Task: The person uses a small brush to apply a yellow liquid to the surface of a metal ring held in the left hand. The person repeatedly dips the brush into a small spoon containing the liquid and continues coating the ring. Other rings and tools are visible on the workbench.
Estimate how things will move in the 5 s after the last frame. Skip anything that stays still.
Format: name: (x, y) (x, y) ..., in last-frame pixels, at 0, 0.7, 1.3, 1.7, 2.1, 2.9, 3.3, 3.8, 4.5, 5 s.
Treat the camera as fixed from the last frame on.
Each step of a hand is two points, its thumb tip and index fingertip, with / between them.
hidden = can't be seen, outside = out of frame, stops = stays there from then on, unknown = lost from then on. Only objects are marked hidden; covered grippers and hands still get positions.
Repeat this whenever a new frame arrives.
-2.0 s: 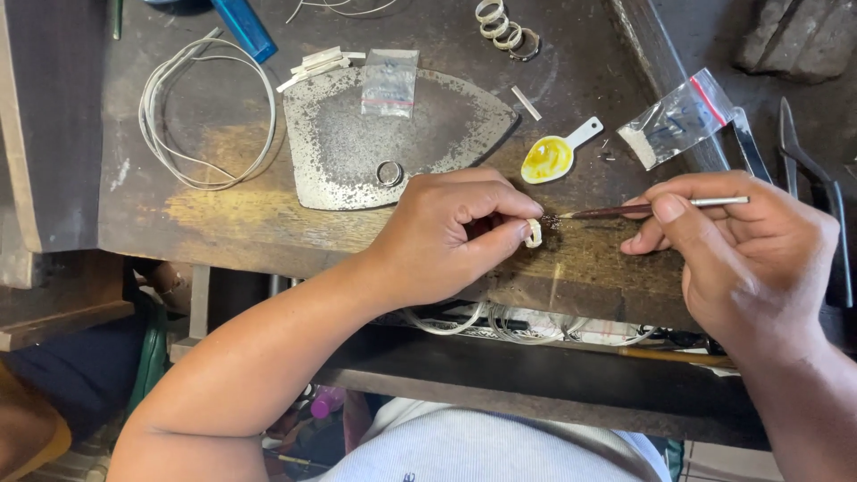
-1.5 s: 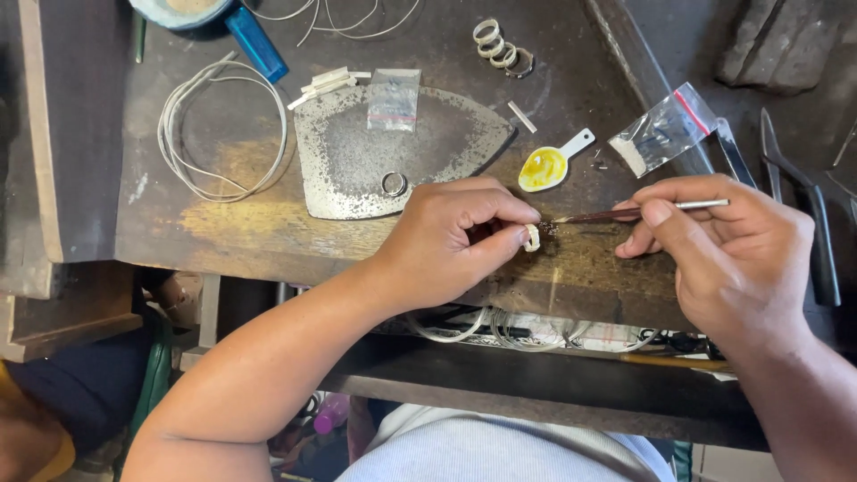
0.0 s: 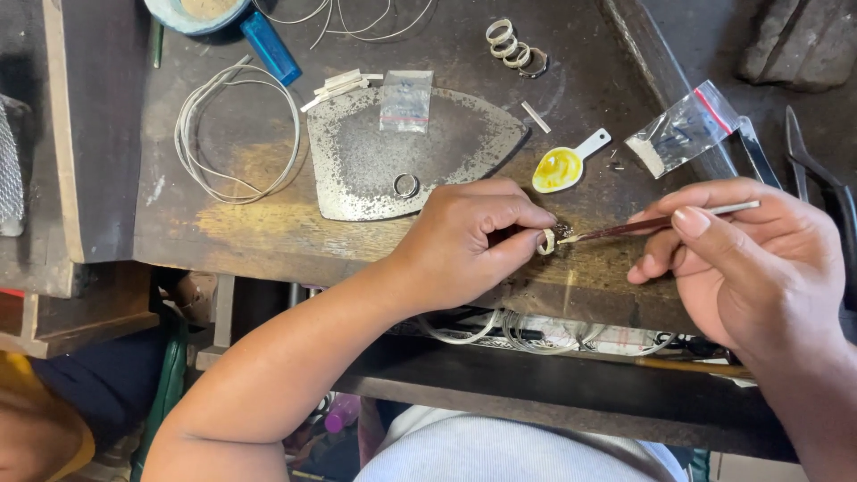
right hand: (680, 217)/(661, 208) (668, 226)/(652, 211) (664, 231)/(654, 213) (672, 222)/(655, 220) (670, 218)/(654, 220) (670, 215)/(657, 224) (664, 213)/(653, 225) (670, 212)/(657, 224) stops

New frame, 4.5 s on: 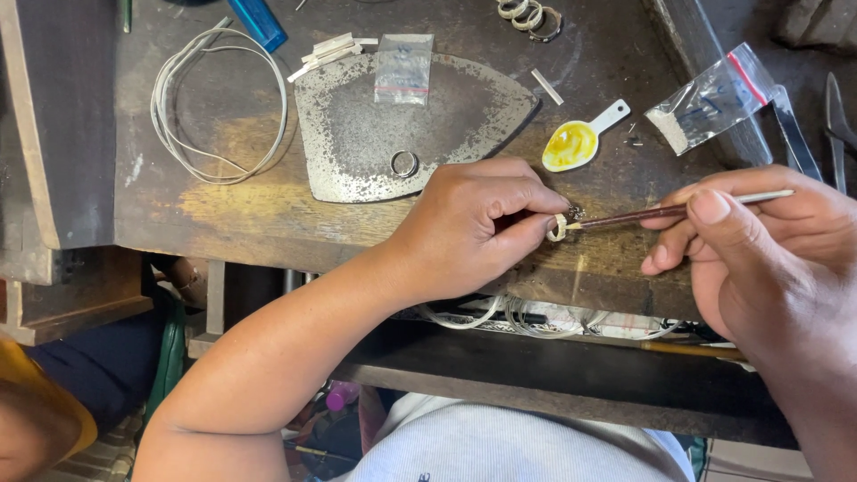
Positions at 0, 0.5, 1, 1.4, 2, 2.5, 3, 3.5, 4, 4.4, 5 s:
right hand: (698, 200)/(679, 202) (698, 200)/(678, 205) (696, 196)/(676, 202) (695, 198)/(677, 203) (696, 204)/(677, 205) (693, 204)/(676, 205) (693, 205)/(671, 210) (693, 204)/(674, 205) (701, 203)/(681, 208) (718, 190)/(697, 199) (719, 193)/(689, 193)

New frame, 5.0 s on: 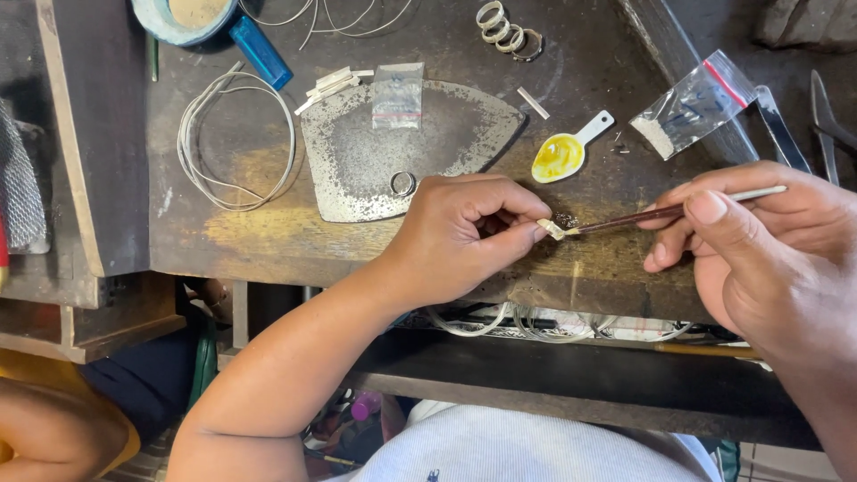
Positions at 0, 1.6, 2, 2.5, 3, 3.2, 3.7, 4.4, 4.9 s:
pale silver ring: (550, 229) (555, 230) (555, 233) (552, 308) (563, 268) (554, 252) (560, 254) hidden hidden
small brown-handled brush: (675, 210) (676, 213) (682, 205) (674, 221) (585, 209) (566, 190) (581, 165) (729, 370) (726, 353)
left hand: (544, 225)/(546, 225) (548, 228)/(549, 228) (550, 230)/(554, 230) (551, 303)/(559, 296) (559, 268)/(570, 248) (550, 255)/(557, 231) (561, 248)/(567, 241) (734, 325)/(638, 372) (770, 311)/(654, 366)
right hand: (696, 198)/(673, 198) (691, 201)/(673, 204) (709, 195)/(683, 198) (672, 197)/(677, 215) (655, 181)/(659, 194) (588, 286)/(582, 284) (390, 413)/(372, 371) outside outside

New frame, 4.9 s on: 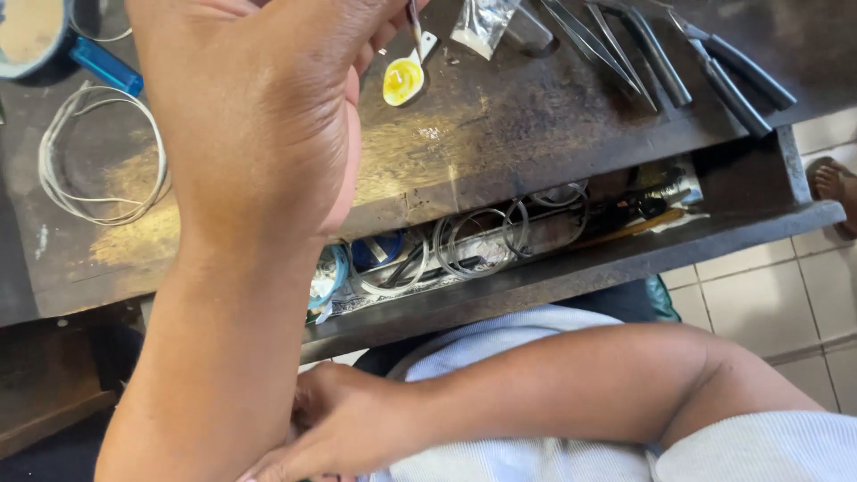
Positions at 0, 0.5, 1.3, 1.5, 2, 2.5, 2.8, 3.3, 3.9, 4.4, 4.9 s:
pale silver ring: hidden outside outside outside outside outside outside outside outside (313, 164) (335, 164)
small brown-handled brush: (415, 21) outside outside outside outside outside outside outside outside (303, 111) (327, 110)
left hand: outside/(364, 43) outside outside outside outside outside outside outside outside (321, 158)/(321, 150) (344, 161)/(339, 146)
right hand: (250, 478)/(278, 470) (238, 455)/(233, 369) (236, 474)/(234, 416) (228, 469)/(225, 423) outside/(246, 400) (279, 434)/(283, 372) (259, 458)/(243, 374) (283, 412)/(290, 316) (319, 395)/(336, 391) (498, 398)/(512, 391) (509, 305)/(509, 272)

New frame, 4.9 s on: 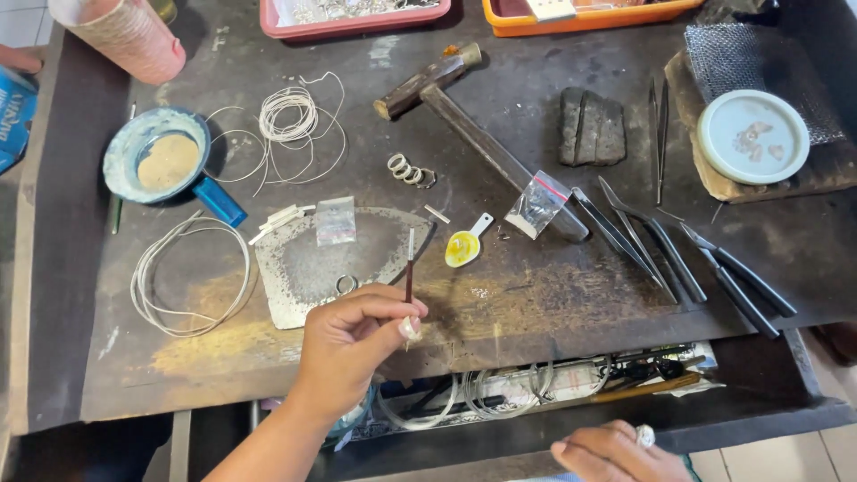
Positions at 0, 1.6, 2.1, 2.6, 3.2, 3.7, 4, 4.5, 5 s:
pale silver ring: (410, 328) (416, 322) (416, 328) (424, 332) (423, 343) (417, 345) (414, 337) (412, 339) (398, 334)
small brown-handled brush: (410, 283) (413, 274) (413, 281) (416, 287) (411, 296) (407, 296) (403, 292) (407, 293) (390, 288)
left hand: (417, 326)/(416, 314) (418, 314)/(416, 303) (413, 322)/(417, 314) (418, 328)/(424, 320) (418, 339)/(424, 333) (410, 341)/(418, 337) (407, 337)/(416, 332) (406, 332)/(412, 327) (397, 337)/(397, 328)

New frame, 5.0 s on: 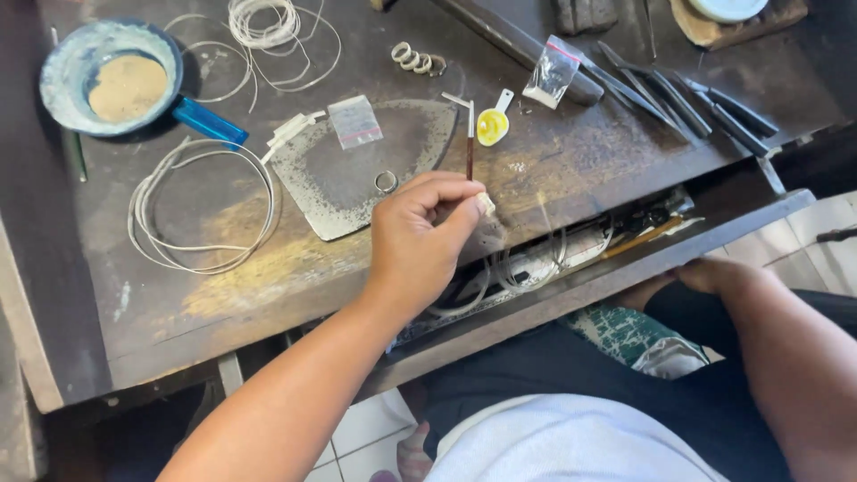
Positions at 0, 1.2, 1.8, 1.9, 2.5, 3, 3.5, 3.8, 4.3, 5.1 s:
pale silver ring: (485, 204) (554, 218) (537, 185) (511, 166) (513, 165) (510, 165) (509, 170) (506, 172) (508, 171) (519, 180)
small brown-handled brush: (470, 157) (543, 169) (571, 118) (594, 80) (564, 99) (563, 99) (598, 125) (590, 132) (595, 128) (575, 117)
left hand: (483, 207)/(484, 196) (549, 211)/(556, 201) (527, 178)/(535, 167) (509, 166)/(516, 157) (501, 160)/(505, 155) (500, 161)/(503, 158) (499, 168)/(501, 177) (494, 174)/(495, 186) (495, 172)/(497, 185) (514, 174)/(514, 169)
right hand: (720, 285)/(726, 290) (721, 250)/(655, 229) (579, 113)/(562, 122) (600, 84)/(584, 93) (559, 101)/(554, 98) (557, 102)/(553, 97) (592, 117)/(591, 120) (582, 128)/(583, 127) (585, 122)/(586, 123) (564, 115)/(566, 123)

